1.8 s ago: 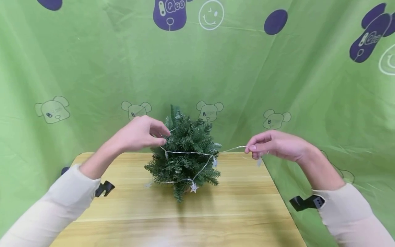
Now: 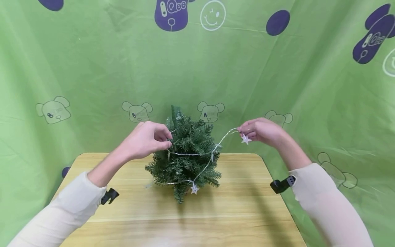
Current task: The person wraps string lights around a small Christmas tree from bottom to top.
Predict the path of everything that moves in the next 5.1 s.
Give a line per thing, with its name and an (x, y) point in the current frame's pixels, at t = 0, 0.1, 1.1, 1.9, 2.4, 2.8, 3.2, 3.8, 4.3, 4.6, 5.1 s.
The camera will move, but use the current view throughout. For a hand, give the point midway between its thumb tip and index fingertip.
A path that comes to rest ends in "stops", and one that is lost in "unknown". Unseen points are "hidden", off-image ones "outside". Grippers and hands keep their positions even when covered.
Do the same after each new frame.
star string lights: (209, 154) (208, 153) (195, 154) (194, 154) (193, 155) stops
right hand: (248, 132) (244, 126) (206, 109) (203, 116) (201, 117) (204, 117) (205, 115) (202, 122) (202, 123) (202, 125) (202, 128)

